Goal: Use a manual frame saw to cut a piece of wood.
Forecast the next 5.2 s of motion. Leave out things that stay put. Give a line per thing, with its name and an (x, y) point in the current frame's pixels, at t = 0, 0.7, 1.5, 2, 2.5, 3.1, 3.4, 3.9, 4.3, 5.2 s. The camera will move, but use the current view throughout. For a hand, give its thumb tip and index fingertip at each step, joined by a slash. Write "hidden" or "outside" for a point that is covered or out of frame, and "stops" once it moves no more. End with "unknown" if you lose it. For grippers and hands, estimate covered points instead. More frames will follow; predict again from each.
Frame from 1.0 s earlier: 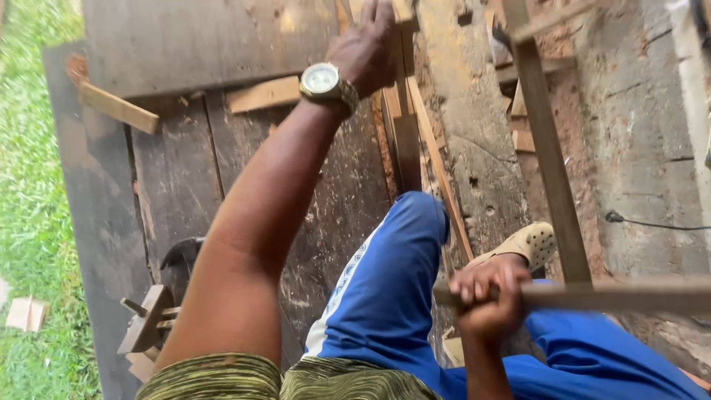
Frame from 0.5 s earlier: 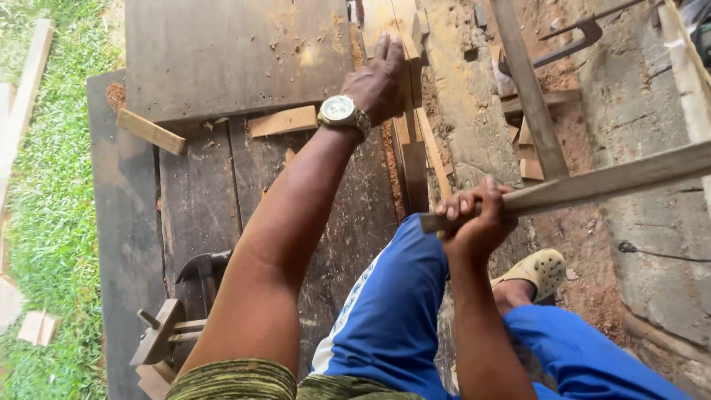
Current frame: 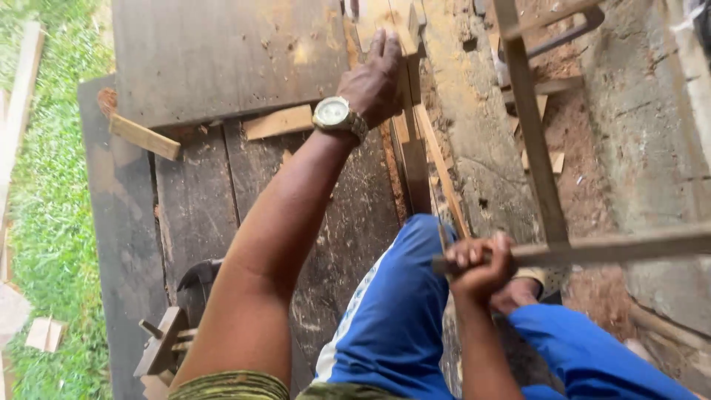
wooden frame saw: (548, 194) (545, 182) (544, 144) (559, 235) (574, 238) (565, 192) (566, 239) (575, 237) (542, 140) (578, 201)
left hand: (375, 86)/(391, 32) (376, 89)/(389, 29) (382, 92)/(390, 27) (388, 94)/(389, 28) (387, 94)/(389, 36) (384, 94)/(388, 32) (387, 89)/(389, 26) (388, 100)/(391, 29) (379, 93)/(390, 30) (387, 96)/(387, 29)
right hand: (504, 240)/(489, 253) (501, 227)/(483, 243) (495, 190)/(484, 206) (511, 283)/(498, 295) (522, 292)/(508, 309) (508, 232)/(500, 248) (515, 284)/(499, 300) (523, 297)/(509, 312) (494, 185)/(483, 203) (522, 248)/(507, 265)

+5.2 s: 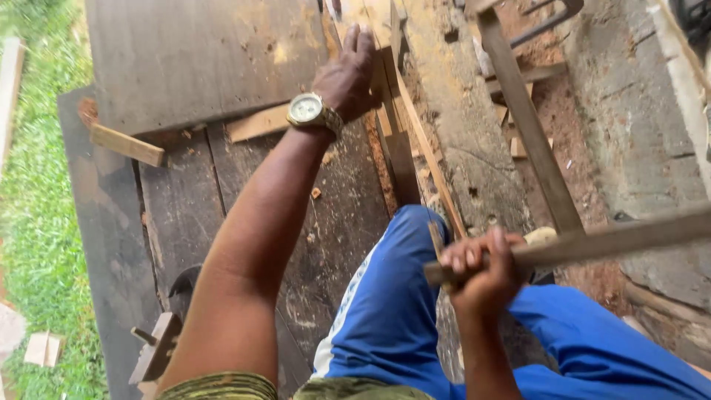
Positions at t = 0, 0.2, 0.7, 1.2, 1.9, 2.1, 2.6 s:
wooden frame saw: (553, 183) (561, 237) (541, 170) (512, 123) (535, 91) (576, 149) (531, 93)
right hand: (502, 233)/(489, 251) (517, 296)/(501, 314) (490, 216)/(481, 232) (472, 167)/(464, 187) (467, 133)/(468, 149) (493, 201)/(503, 208) (460, 138)/(472, 140)

